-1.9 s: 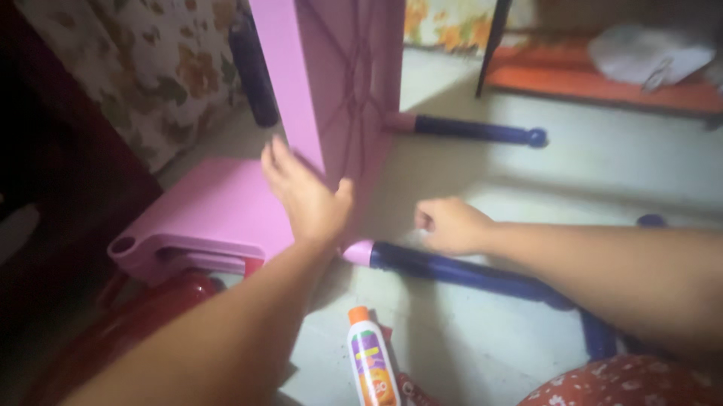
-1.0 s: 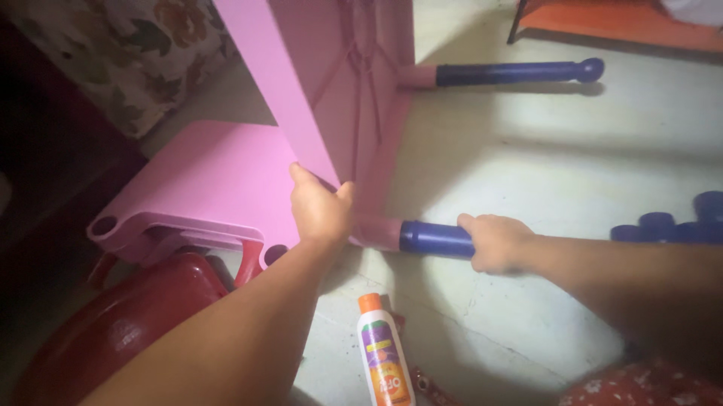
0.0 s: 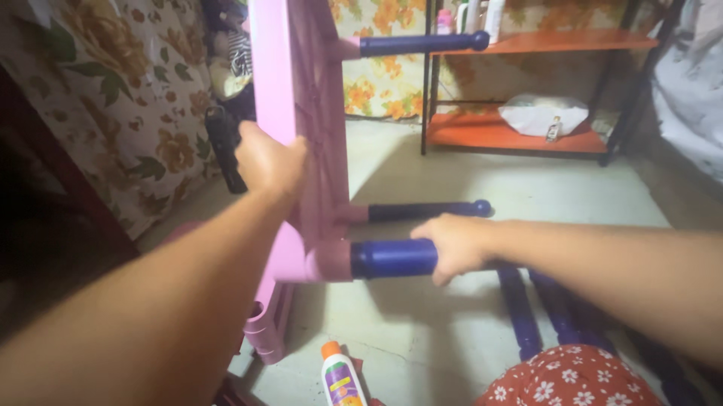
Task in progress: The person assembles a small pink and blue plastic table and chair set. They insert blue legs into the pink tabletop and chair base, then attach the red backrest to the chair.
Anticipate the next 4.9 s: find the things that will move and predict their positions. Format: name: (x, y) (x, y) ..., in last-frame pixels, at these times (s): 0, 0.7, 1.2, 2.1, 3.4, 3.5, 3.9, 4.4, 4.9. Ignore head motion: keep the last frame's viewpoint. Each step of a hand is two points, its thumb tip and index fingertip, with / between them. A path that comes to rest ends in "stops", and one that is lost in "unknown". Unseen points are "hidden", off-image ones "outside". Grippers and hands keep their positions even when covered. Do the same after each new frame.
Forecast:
pink table with blue legs: (305, 124) (313, 95) (308, 93) (307, 129) (301, 153) (303, 155) (298, 158) stops
left hand: (299, 139)/(262, 135) (289, 46)/(269, 47) (349, 83)/(333, 77) (316, 113)/(315, 67) (317, 76)/(333, 21) (313, 82)/(320, 55) (314, 80)/(321, 32) (313, 77)/(322, 39) (319, 89)/(321, 43)
right hand: (441, 283)/(421, 255) (426, 188)/(402, 161) (426, 148)/(401, 118) (417, 105)/(397, 81) (379, 79)/(357, 31) (381, 76)/(358, 30) (390, 87)/(380, 62) (386, 89)/(376, 65) (372, 89)/(356, 41)

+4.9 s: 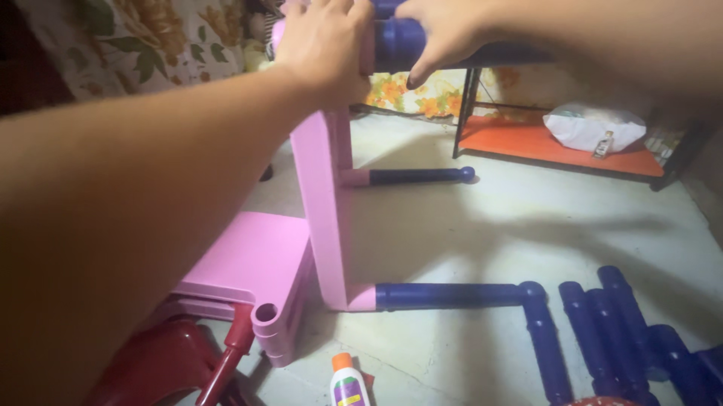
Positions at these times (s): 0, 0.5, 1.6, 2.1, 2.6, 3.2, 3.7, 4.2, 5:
pink table with blue legs: (324, 156) (301, 144) (308, 148) (357, 88) outside outside outside outside (364, 34)
left hand: (356, 79)/(363, 27) (345, 157)/(303, 129) (339, 208)/(364, 219) (373, 171)/(390, 175) (365, 101)/(387, 104) (338, 48)/(352, 55) (331, 13)/(334, 18) (318, 24)/(312, 23) (320, 43)/(317, 39)
right hand: (413, 83)/(401, 28) (340, 54)/(330, 10) (306, 21)/(277, 18) outside outside outside (620, 17)/outside (557, 28)/(550, 14) (498, 20)/(484, 33)

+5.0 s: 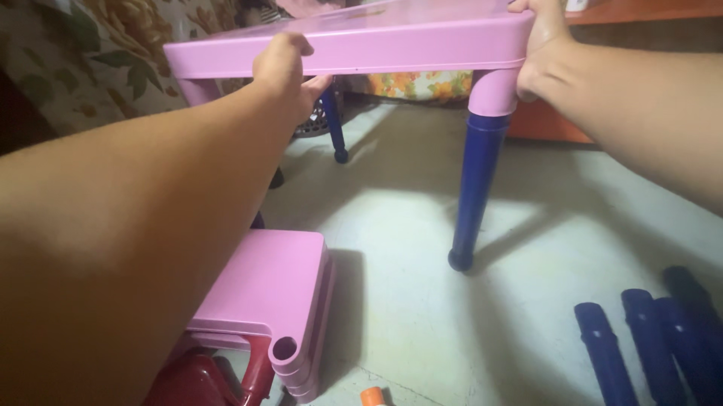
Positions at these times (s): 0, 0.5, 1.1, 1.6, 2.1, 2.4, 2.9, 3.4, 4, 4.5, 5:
pink table with blue legs: (356, 32) (364, 58) (370, 70) (485, 209) stops
pink chair seat: (262, 282) (262, 282) (262, 282) (262, 282) (262, 282) (215, 305) (215, 304) (226, 284) (415, 278) (463, 320) (446, 325)
left hand: (306, 46)/(303, 41) (321, 56)/(314, 62) (338, 75)/(325, 80) (321, 191)/(315, 188) (242, 330)/(217, 332) (232, 316)/(228, 340) (236, 310)/(239, 320) (250, 294)/(251, 304) (406, 288)/(394, 293) (440, 335)/(428, 344) (429, 350)/(414, 360)
right hand: outside/(498, 13) (538, 2)/(514, 32) (572, 13)/(538, 56) (533, 109)/(512, 149) (348, 303)/(358, 310) (313, 307)/(333, 309) (295, 319)/(301, 319) (313, 311)/(319, 308) (474, 338)/(476, 332) (505, 390)/(511, 389) (497, 396)/(499, 396)

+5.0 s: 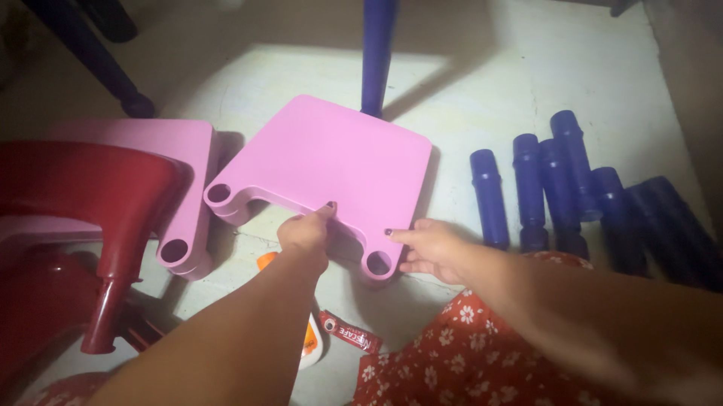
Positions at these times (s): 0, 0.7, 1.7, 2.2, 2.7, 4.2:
pink chair seat: (330, 167) (294, 187) (246, 271) stops
red chair backrest: (85, 183) (85, 183) (101, 103) outside (269, 72) (264, 146)
left hand: (329, 203)/(317, 216) (166, 238)/(97, 225) (85, 191)/(85, 149) (110, 180)/(118, 138) (197, 142)/(142, 100) (221, 161)/(154, 125)
right hand: (391, 235)/(394, 235) (391, 184)/(419, 166) (342, 99)/(367, 12) outside (318, 38)/(313, 10) (299, 128)/(323, 132)

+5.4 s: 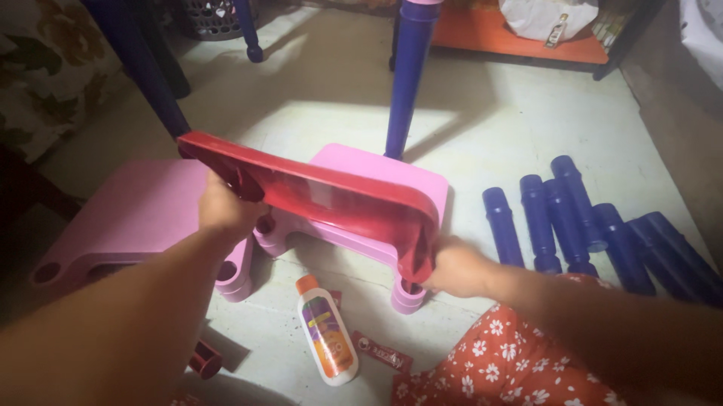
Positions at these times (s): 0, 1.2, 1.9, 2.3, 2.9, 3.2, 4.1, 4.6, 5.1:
pink chair seat: (373, 180) (373, 180) (370, 204) (390, 209) (408, 175) (412, 171) (359, 169) (370, 178) (398, 190)
red chair backrest: (316, 197) (332, 207) (314, 232) (286, 200) (263, 103) (232, 118) (218, 120) (233, 124) (275, 123)
left hand: (267, 206)/(232, 169) (348, 255)/(356, 260) (389, 267)/(388, 260) (385, 240)/(390, 240) (383, 168)/(406, 175) (354, 165)/(371, 176) (308, 148)/(331, 182) (327, 128)/(317, 152) (368, 131)/(355, 147)
right hand: (411, 277)/(414, 263) (440, 247)/(433, 255) (409, 265)/(404, 273) (417, 239)/(402, 240) (429, 166)/(419, 164) (397, 151)/(393, 157) (351, 117)/(356, 133) (367, 119)/(369, 138) (392, 109)/(391, 125)

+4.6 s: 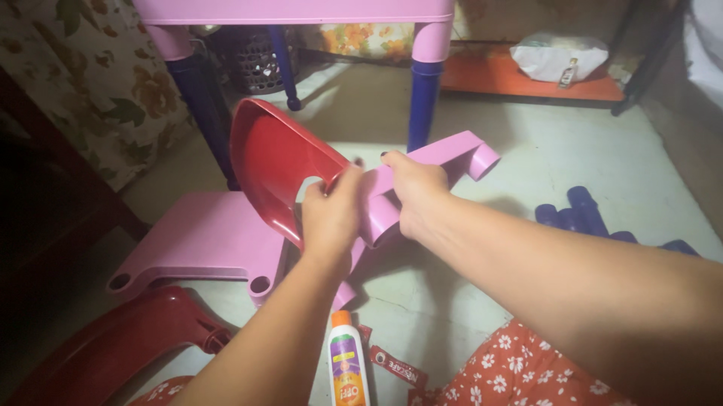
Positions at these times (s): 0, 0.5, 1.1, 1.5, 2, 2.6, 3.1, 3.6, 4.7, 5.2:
pink chair seat: (390, 203) (414, 214) (406, 215) (410, 204) (411, 203) (411, 203) (421, 199) (417, 198) (420, 190) (418, 188)
red chair backrest: (280, 160) (312, 159) (302, 158) (297, 151) (300, 148) (302, 144) (303, 144) (301, 142) (306, 133) (302, 135)
short blue chair leg: (517, 242) (517, 242) (517, 242) (517, 242) (499, 235) (491, 262) (465, 300) (444, 275) (438, 251) (426, 252)
left hand: (354, 162)/(346, 182) (387, 164)/(377, 177) (353, 145)/(354, 163) (336, 145)/(340, 163) (336, 148)/(338, 164) (345, 136)/(353, 157) (343, 136)/(356, 153) (350, 130)/(362, 146) (346, 133)/(358, 148) (348, 138)/(359, 157)
right hand: (387, 155)/(389, 170) (408, 147)/(409, 160) (428, 153)/(419, 165) (512, 249)/(533, 242) (490, 256)/(521, 245) (459, 241)/(457, 252) (417, 288)/(425, 271) (400, 274)/(415, 257) (381, 238)/(401, 233) (378, 264)/(385, 245)

